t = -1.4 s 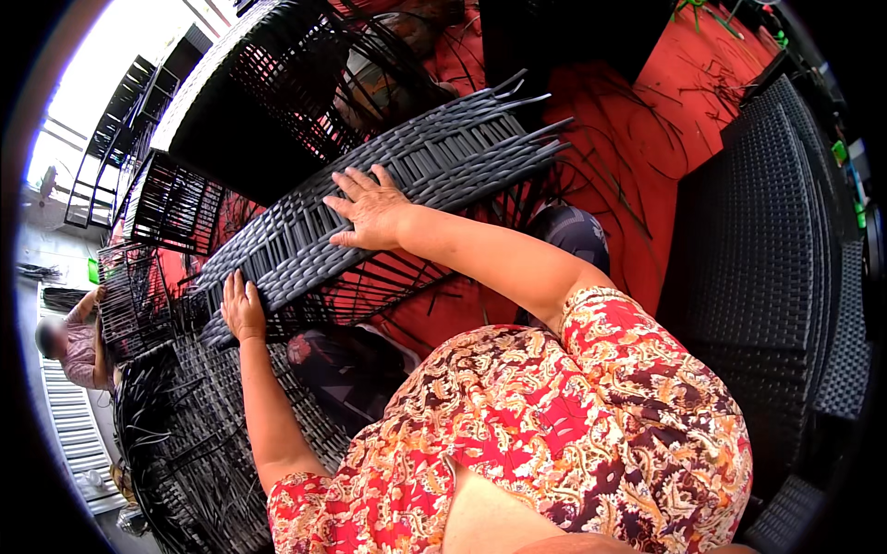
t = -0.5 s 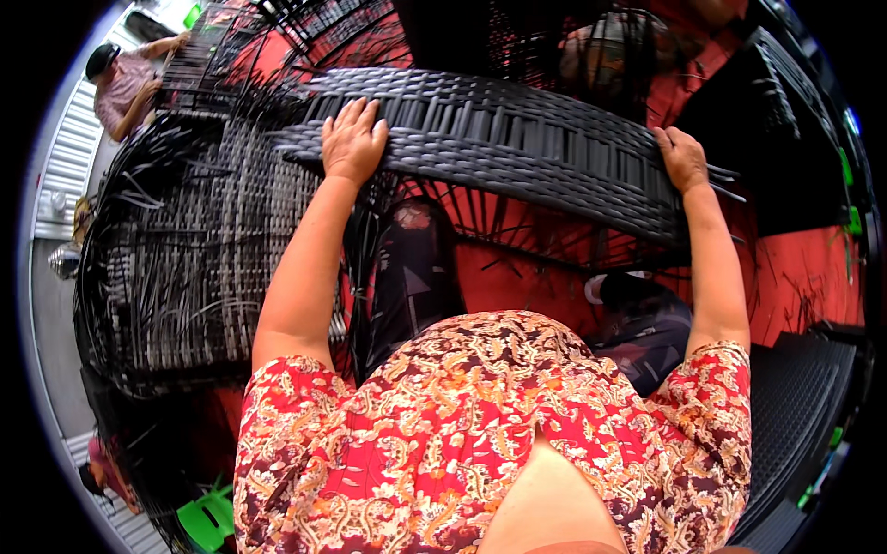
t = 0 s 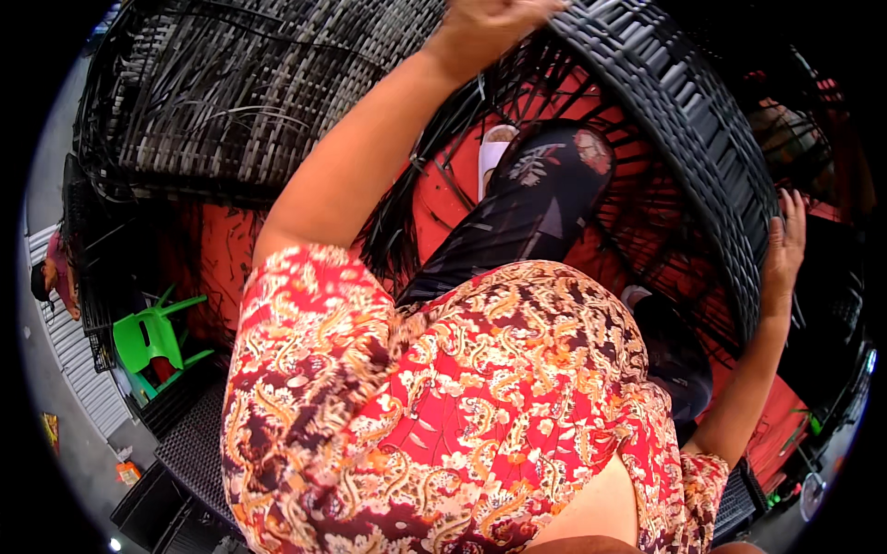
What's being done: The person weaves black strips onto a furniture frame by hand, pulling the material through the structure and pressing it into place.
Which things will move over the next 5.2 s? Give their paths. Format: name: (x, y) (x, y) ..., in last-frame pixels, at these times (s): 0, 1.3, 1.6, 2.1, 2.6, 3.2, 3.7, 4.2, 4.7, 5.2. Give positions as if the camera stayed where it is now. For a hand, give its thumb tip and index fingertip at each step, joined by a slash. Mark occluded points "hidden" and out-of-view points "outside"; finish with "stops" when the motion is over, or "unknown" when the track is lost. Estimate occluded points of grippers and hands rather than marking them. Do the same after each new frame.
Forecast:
long black plastic rattan strip: hidden hidden hidden (434, 220) (442, 208) (385, 261) (512, 115) (851, 283) (740, 301) (733, 283)
left hand: (546, 7)/outside (449, 205)/(451, 210) (441, 209)/(442, 211) (441, 210)/(437, 209) (447, 203)/(447, 206) (326, 313)/(322, 315) (492, 150)/(506, 159) (703, 288)/(717, 265) (770, 259)/(776, 273) (729, 300)/(720, 314)
right hand: (775, 217)/(785, 191) (778, 290)/(794, 255) (775, 275)/(788, 241) unknown

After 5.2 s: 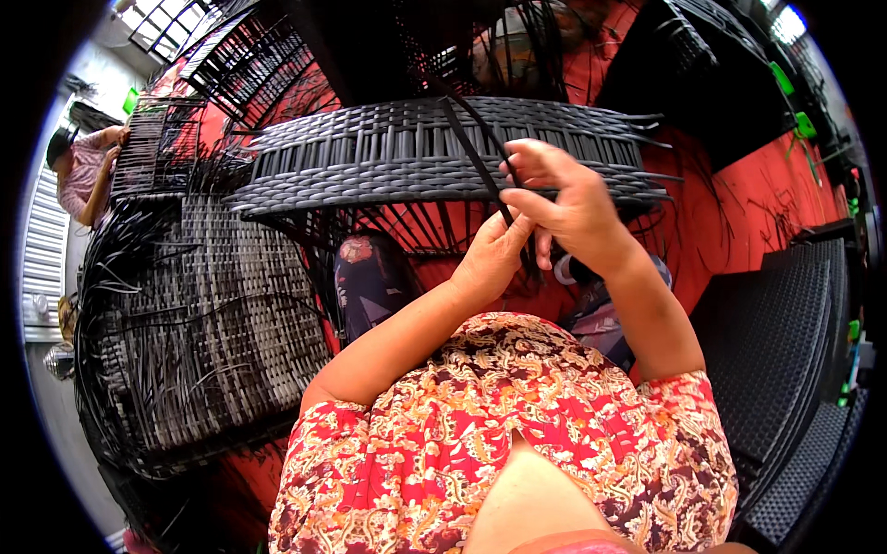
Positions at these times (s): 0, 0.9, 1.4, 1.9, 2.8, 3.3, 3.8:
long black plastic rattan strip: (506, 201) (509, 216) (531, 218) (564, 190) (613, 148) (614, 137) (607, 142)
left hand: (529, 211)/(545, 227) (531, 241)/(555, 253) (543, 266)/(555, 261) (522, 191)/(527, 181) (578, 146)/(581, 154) stops
right hand: (515, 191)/(514, 151) (517, 210)/(506, 210) (554, 182)/(542, 197) unknown

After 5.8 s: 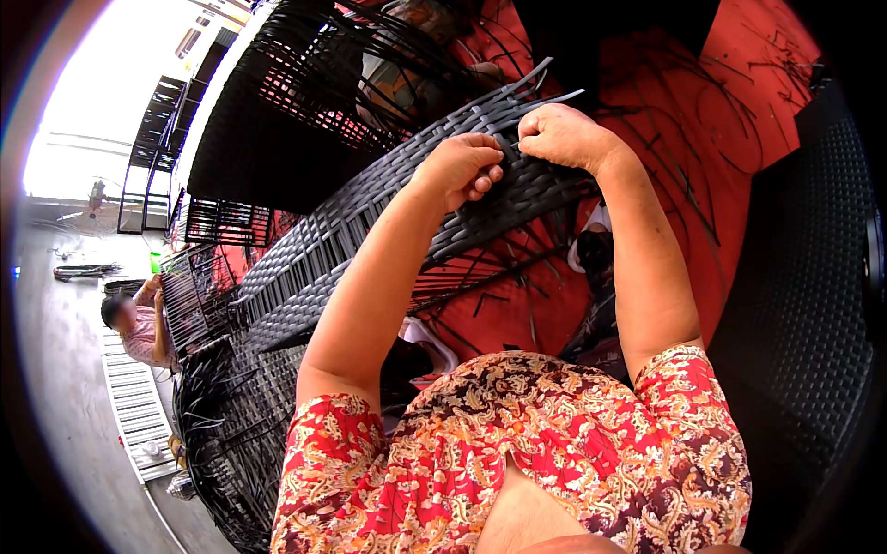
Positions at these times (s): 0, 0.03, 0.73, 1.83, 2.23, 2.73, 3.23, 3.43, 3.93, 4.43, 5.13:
long black plastic rattan strip: (507, 141) (507, 142) (501, 145) (461, 151) (462, 158) (454, 153) (460, 155) (463, 156) (466, 165) (459, 166) (431, 171)
left hand: (500, 152)/(504, 149) (501, 153)/(505, 151) (497, 154)/(492, 156) (460, 157)/(460, 158) (445, 163)/(450, 171) (436, 159)/(449, 163) (445, 170)/(464, 168) (444, 168)/(458, 165) (460, 174)/(463, 160) (462, 180)/(454, 181) (431, 184)/(428, 186)
right hand: (527, 146)/(539, 151) (527, 147)/(538, 151) (520, 138)/(526, 141) (468, 153)/(478, 153) (470, 143)/(490, 151) (464, 146)/(484, 154) (470, 143)/(491, 150) (477, 145)/(492, 149) (474, 159)/(485, 161) (464, 170)/(470, 162) (435, 177)/(434, 168)

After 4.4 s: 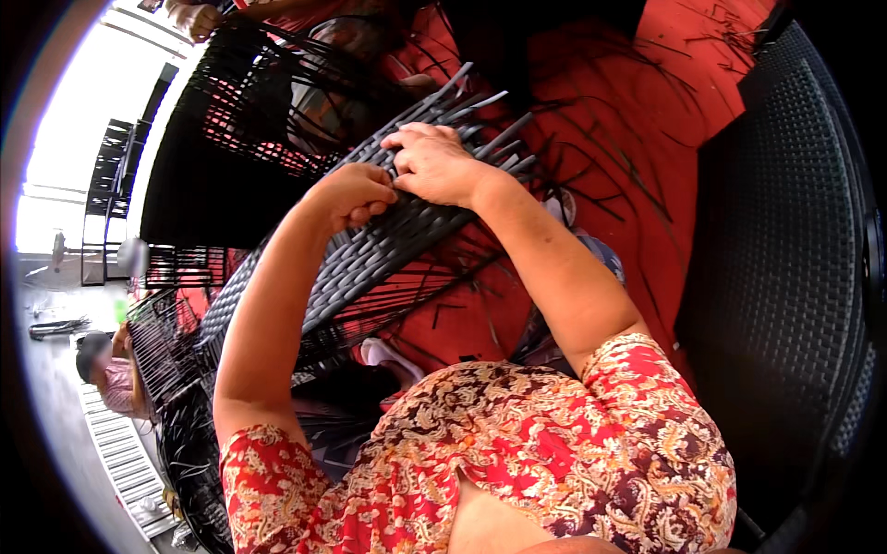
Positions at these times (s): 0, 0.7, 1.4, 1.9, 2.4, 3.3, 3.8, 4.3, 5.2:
long black plastic rattan strip: (394, 180) (364, 188) (362, 190) (369, 186) (371, 191) (342, 208) (353, 210) stops
left hand: (397, 193)/(389, 196) (365, 201)/(362, 203) (346, 195)/(351, 198) (347, 202)/(359, 200) (365, 204)/(372, 191) (342, 216)/(344, 219) (332, 216)/(343, 218) (337, 214)/(349, 212) (352, 219)/(361, 212)
right hand: (399, 183)/(404, 175) (368, 193)/(368, 184) (368, 178)/(389, 186) (375, 173)/(381, 164) (378, 189)/(382, 189) (345, 209)/(349, 201) (356, 200)/(372, 199) (368, 192)/(382, 190) (362, 206)/(367, 205)

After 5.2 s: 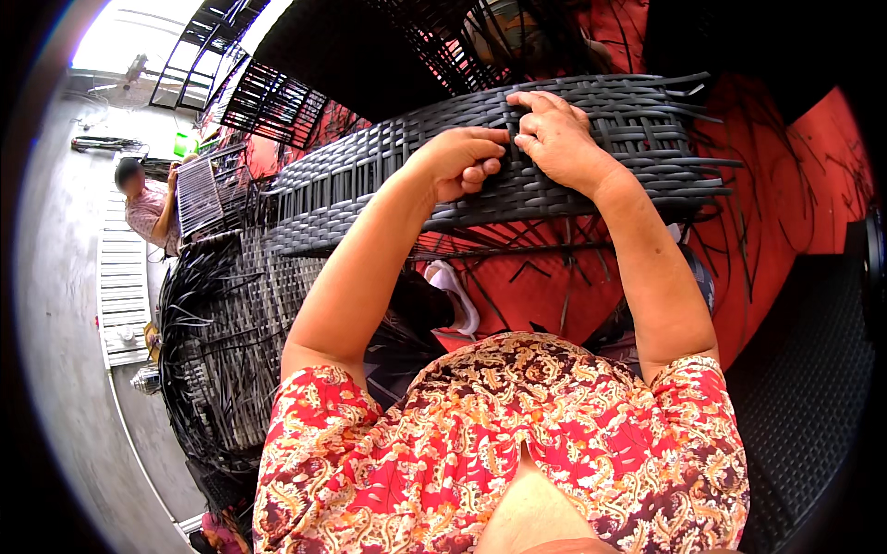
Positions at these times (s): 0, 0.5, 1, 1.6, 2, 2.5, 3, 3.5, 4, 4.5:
long black plastic rattan strip: (511, 136) (519, 145) (516, 145) (525, 143) (521, 135) (516, 146) (506, 146) (489, 143) (474, 152) (502, 142)
left hand: (502, 144)/(511, 142) (516, 160)/(515, 158) (513, 158)/(516, 158) (523, 154)/(523, 147) (517, 145)/(523, 139) (511, 156)/(511, 158) (503, 157)/(500, 157) (467, 147)/(463, 151) (452, 142)/(460, 151) (467, 148)/(485, 145)
right hand: (519, 137)/(521, 139) (530, 137)/(529, 137) (529, 143)/(527, 140) (537, 144)/(544, 148) (530, 138)/(535, 136) (525, 144)/(527, 148) (518, 147)/(513, 148) (512, 114)/(509, 112) (489, 137)/(508, 146) (515, 133)/(529, 142)

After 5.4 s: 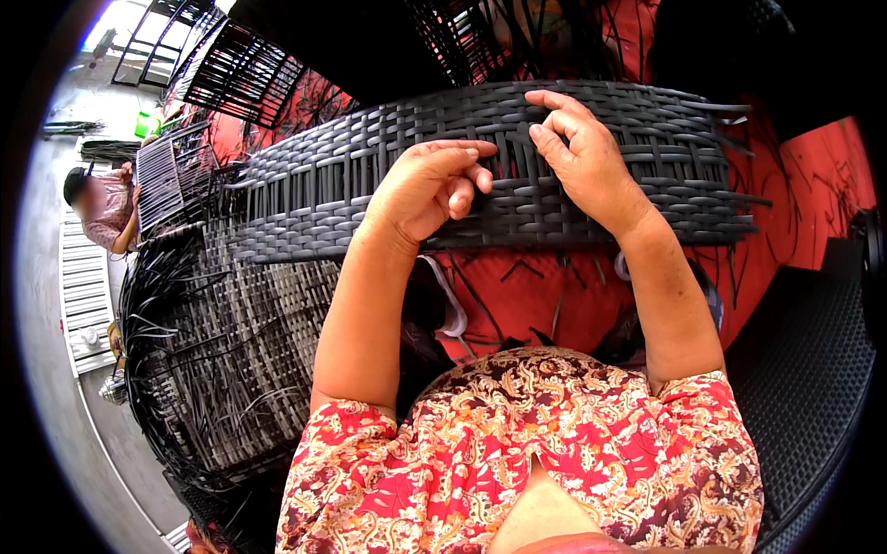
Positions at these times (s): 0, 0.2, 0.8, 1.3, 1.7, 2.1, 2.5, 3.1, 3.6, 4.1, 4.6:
long black plastic rattan strip: (517, 144) (520, 149) (520, 143) (532, 142) (537, 154) (532, 140) (539, 143) (506, 146) (521, 142) (508, 131) (523, 141)
left hand: (471, 149)/(493, 150) (473, 157)/(497, 159) (478, 163)/(506, 157) (485, 157)/(511, 150) (496, 164)/(519, 154) (518, 160)/(528, 142) (529, 157)/(526, 158) (497, 154)/(497, 154) (509, 151)/(510, 150) (499, 133)/(505, 133) (517, 144)/(519, 146)
right hand: (536, 130)/(548, 145) (537, 130)/(550, 148) (537, 132)/(551, 145) (546, 137)/(560, 147) (554, 146)/(564, 151) (539, 145)/(553, 153) (545, 146)/(553, 151) (525, 147)/(518, 139) (548, 156)/(545, 143) (519, 141)/(525, 136) (530, 150)/(533, 142)

